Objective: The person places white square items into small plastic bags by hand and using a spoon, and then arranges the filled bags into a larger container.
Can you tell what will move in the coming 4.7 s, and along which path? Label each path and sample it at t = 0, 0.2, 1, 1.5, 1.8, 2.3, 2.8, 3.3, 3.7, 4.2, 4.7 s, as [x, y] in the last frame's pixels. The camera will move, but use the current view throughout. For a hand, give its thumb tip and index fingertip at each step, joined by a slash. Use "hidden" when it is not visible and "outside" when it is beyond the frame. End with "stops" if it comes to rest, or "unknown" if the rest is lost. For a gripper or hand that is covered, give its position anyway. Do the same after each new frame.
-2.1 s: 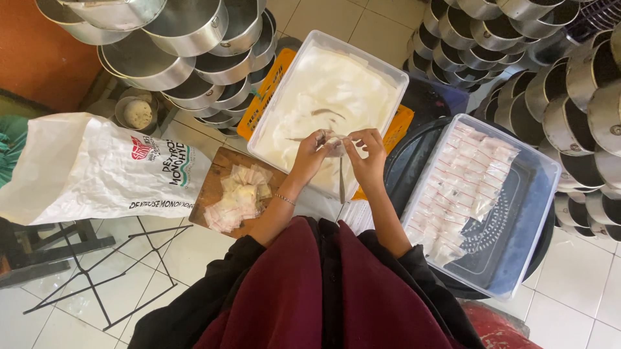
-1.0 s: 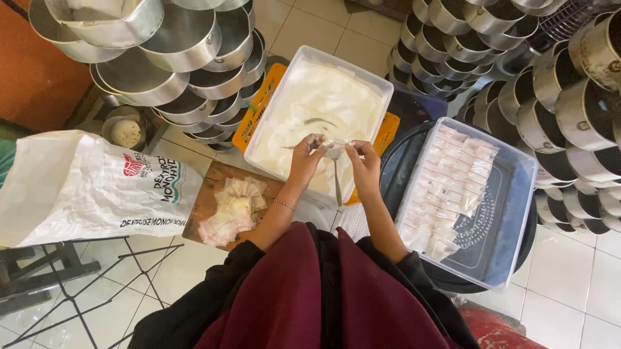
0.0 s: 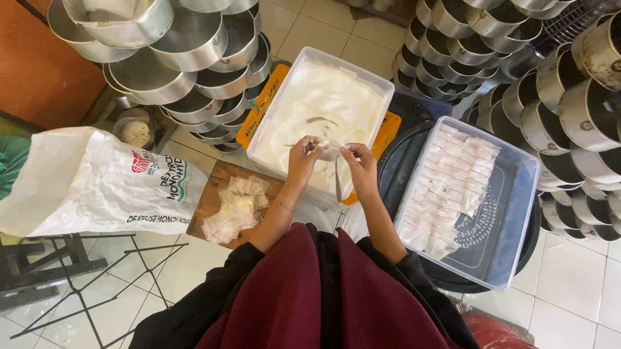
small clear zip bag: [331, 150] [331, 152] [330, 152] [334, 152] [340, 147] [407, 169] [459, 199] [467, 208] [468, 205] [450, 182] hidden
left hand: [328, 145]/[324, 143] [328, 146]/[323, 143] [329, 152]/[328, 147] [330, 149]/[329, 146] [337, 146]/[337, 145] [405, 169]/[404, 160] [451, 186]/[453, 182] [455, 221]/[476, 208] [455, 219]/[471, 201] [447, 181]/[451, 166] [285, 147]/[283, 134]
right hand: [343, 148]/[344, 148] [342, 148]/[344, 148] [336, 150]/[341, 149] [341, 148]/[344, 148] [353, 143]/[352, 146] [417, 166]/[416, 168] [461, 206]/[463, 208] [465, 212]/[472, 206] [469, 207]/[478, 202] [466, 171]/[472, 163] [304, 154]/[298, 146]

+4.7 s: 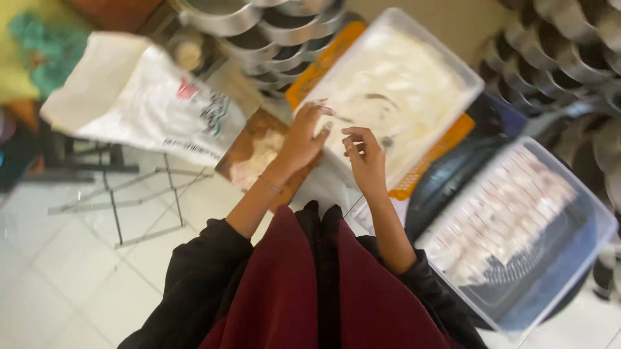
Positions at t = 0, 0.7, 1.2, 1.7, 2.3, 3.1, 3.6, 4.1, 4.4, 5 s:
small clear zip bag: hidden hidden hidden hidden hidden [290, 167] [282, 167] [291, 162] [328, 141] [404, 149]
left hand: [331, 128]/[334, 115] [244, 173]/[240, 170] [268, 158]/[266, 155] [277, 154]/[271, 151] [277, 155]/[271, 154] [281, 166]/[278, 169] [280, 163]/[275, 161] [288, 156]/[284, 149] [328, 149]/[326, 140] [403, 147]/[403, 144]
right hand: [348, 141]/[345, 132] [289, 154]/[286, 150] [288, 148]/[287, 147] [287, 146]/[291, 143] [284, 147]/[285, 146] [286, 161]/[291, 160] [279, 164]/[279, 155] [300, 160]/[300, 152] [339, 148]/[340, 142] [416, 154]/[417, 148]

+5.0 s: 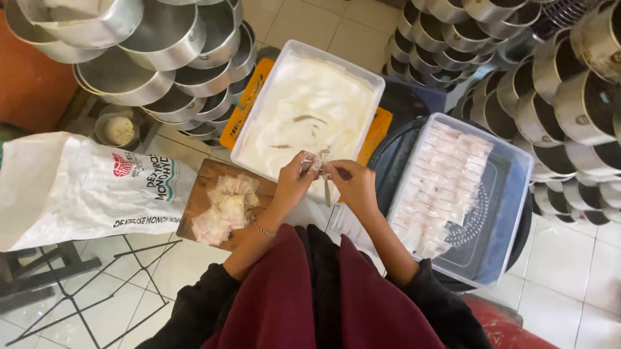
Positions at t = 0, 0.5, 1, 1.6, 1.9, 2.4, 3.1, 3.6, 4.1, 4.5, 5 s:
small clear zip bag: [318, 169] [327, 162] [327, 162] [329, 161] [328, 160] [327, 158] [328, 160] [321, 163] [316, 161] stops
left hand: [317, 167]/[317, 164] [328, 163]/[326, 159] [326, 171]/[318, 161] [335, 178]/[336, 153] [334, 175]/[333, 152] [330, 166]/[332, 152] [334, 171]/[333, 148] [330, 170]/[325, 151] [328, 173]/[319, 150] [320, 171]/[312, 157] [319, 172]/[312, 153]
right hand: [330, 171]/[329, 165] [337, 166]/[336, 161] [338, 167]/[341, 164] [339, 164]/[343, 160] [339, 162]/[342, 158] [334, 162]/[337, 160] [335, 162]/[336, 162] [328, 163]/[326, 161] [320, 164]/[322, 162] [320, 162]/[318, 160] [322, 162]/[325, 160]

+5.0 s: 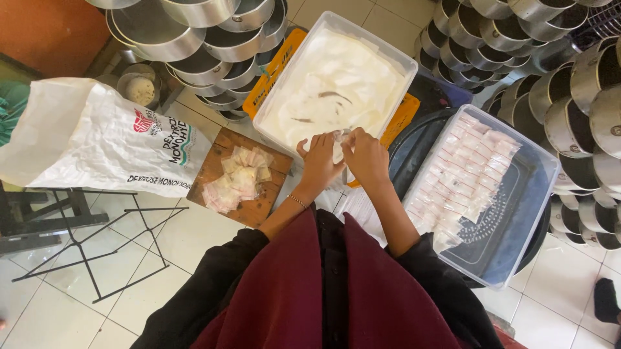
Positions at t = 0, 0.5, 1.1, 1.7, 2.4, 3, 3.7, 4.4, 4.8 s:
left hand: [342, 157]/[338, 136] [346, 153]/[342, 135] [347, 151]/[342, 132] [348, 153]/[346, 133] [351, 158]/[348, 134] [345, 146]/[339, 139] [353, 157]/[351, 129] [353, 157]/[347, 132] [352, 155]/[346, 133]
right hand: [347, 147]/[351, 145] [351, 141]/[348, 142] [353, 145]/[342, 138] [349, 146]/[353, 132] [355, 149]/[356, 133] [351, 146]/[359, 137] [355, 144]/[349, 135] stops

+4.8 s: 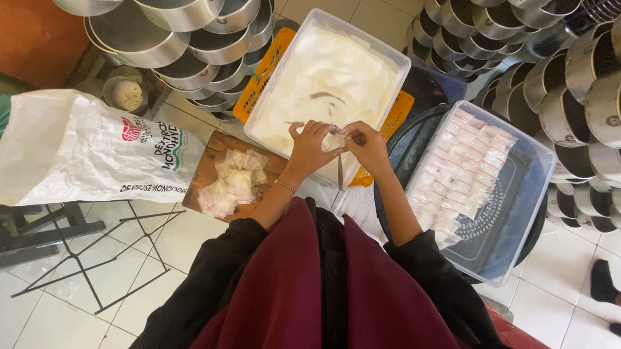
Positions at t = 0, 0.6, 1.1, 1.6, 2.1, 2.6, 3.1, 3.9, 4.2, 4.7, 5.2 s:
left hand: [344, 151]/[337, 129] [346, 154]/[340, 128] [339, 149]/[339, 128] [337, 145]/[334, 129] [345, 150]/[334, 130] [342, 152]/[338, 132] [344, 146]/[334, 131] [341, 131]/[336, 120] [337, 135]/[336, 126] [334, 142]/[341, 128] [346, 151]/[348, 127]
right hand: [347, 142]/[343, 132] [346, 140]/[351, 134] [337, 146]/[343, 138] [347, 141]/[344, 139] [347, 139]/[341, 137] [342, 143]/[345, 140] [341, 140]/[341, 136] [340, 143]/[339, 131] [342, 140]/[341, 133] [346, 138]/[350, 134] [353, 135]/[358, 130]

